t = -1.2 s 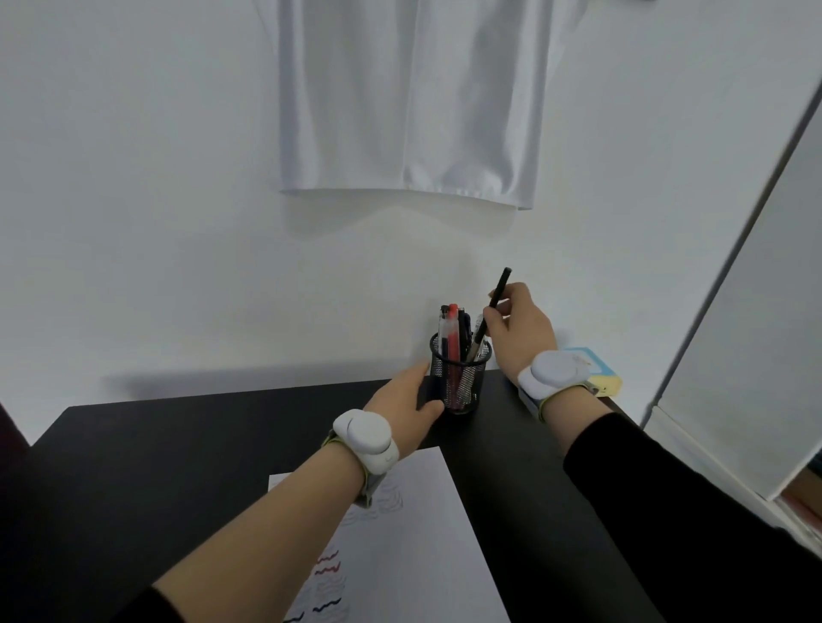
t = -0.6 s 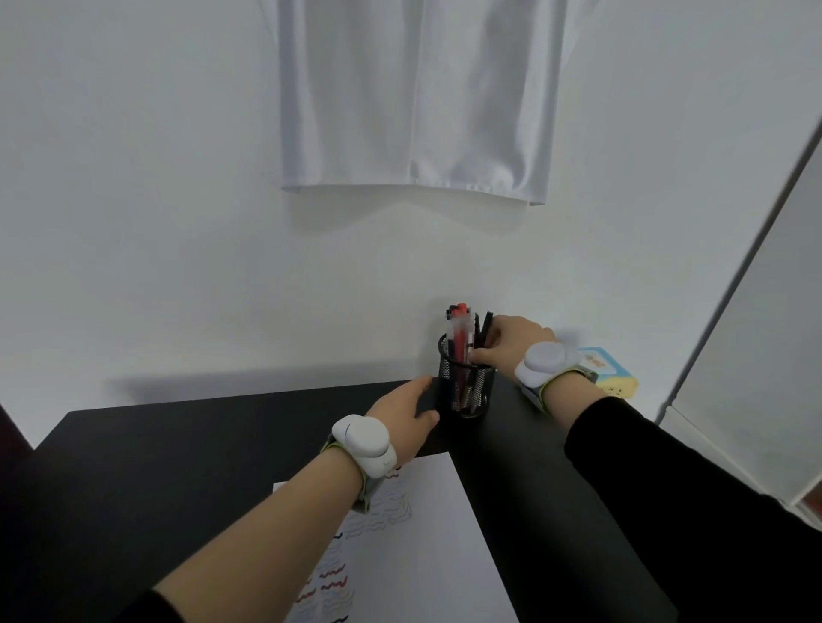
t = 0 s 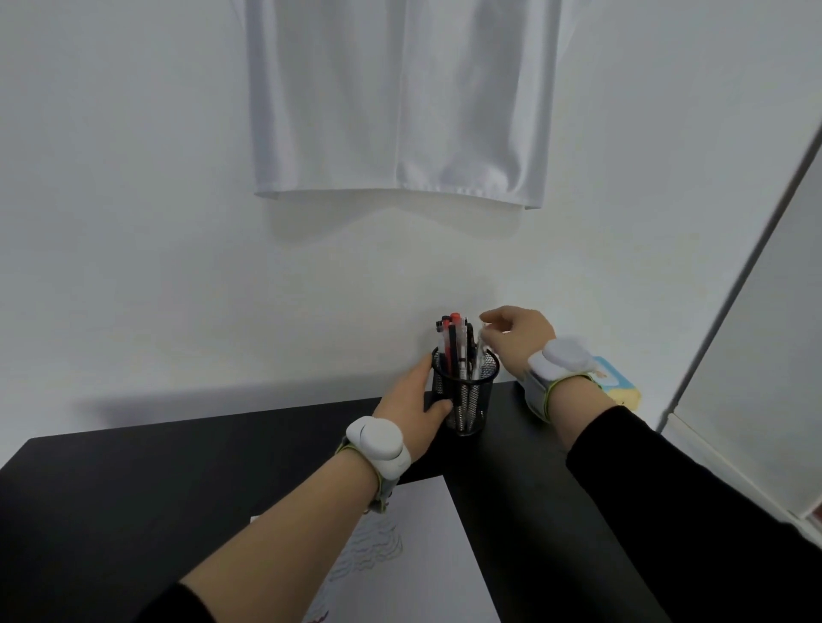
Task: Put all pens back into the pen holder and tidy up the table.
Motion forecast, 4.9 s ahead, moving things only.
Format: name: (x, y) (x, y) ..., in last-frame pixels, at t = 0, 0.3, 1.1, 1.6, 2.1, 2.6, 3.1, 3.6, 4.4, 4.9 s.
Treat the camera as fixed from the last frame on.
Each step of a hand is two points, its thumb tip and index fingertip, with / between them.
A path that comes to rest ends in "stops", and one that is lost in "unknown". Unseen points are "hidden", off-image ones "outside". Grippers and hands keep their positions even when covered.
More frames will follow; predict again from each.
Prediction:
black mesh pen holder: (465, 392) (463, 394) (465, 400) (468, 400) (471, 397) (471, 396) (451, 401) (346, 430) (109, 473) (64, 479)
left hand: (448, 398)/(439, 346) (442, 398)/(437, 344) (434, 412)/(431, 358) (438, 415)/(430, 363) (431, 420)/(434, 364) (432, 416)/(449, 377) (407, 412)/(433, 368) (290, 434)/(327, 381) (41, 499)/(84, 420) outside/(34, 427)
right hand: (485, 329)/(478, 317) (453, 314)/(457, 304) (440, 320)/(446, 317) (443, 318)/(442, 323) (496, 344)/(500, 322) (466, 428)/(494, 373) (443, 424)/(471, 369) (350, 451)/(366, 415) (99, 501)/(159, 433) (78, 495)/(88, 457)

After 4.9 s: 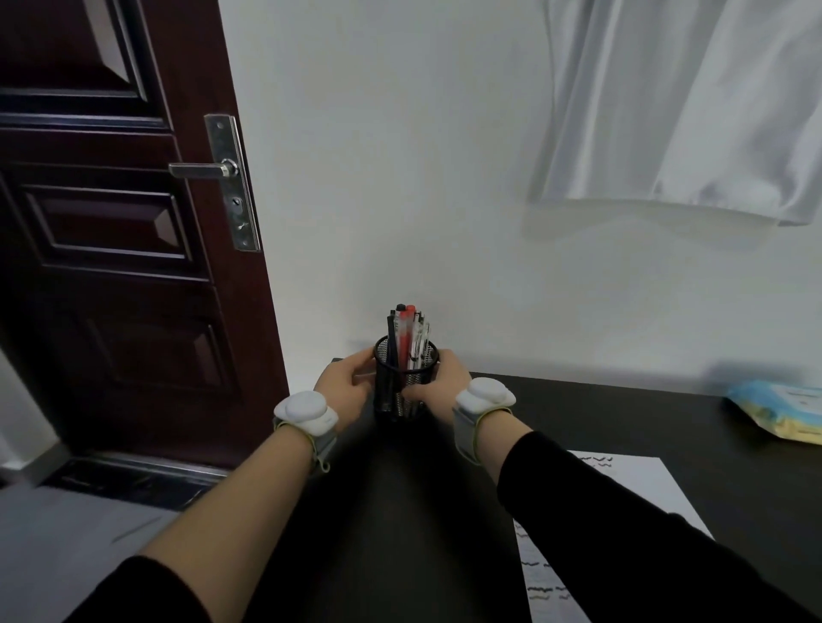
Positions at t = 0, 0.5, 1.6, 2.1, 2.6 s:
black mesh pen holder: (405, 379) (404, 379) (410, 397) stops
white paper with wavy lines: (610, 533) (610, 533) (596, 550) (575, 522) (567, 501)
left hand: (363, 388)/(389, 343) (370, 393)/(366, 345) (563, 578)/(557, 520) (554, 567)/(548, 523) (556, 554)/(535, 493)
right hand: (411, 391)/(416, 369) (406, 406)/(435, 354) (651, 589)/(617, 545) (627, 575)/(609, 521) (613, 544)/(598, 496)

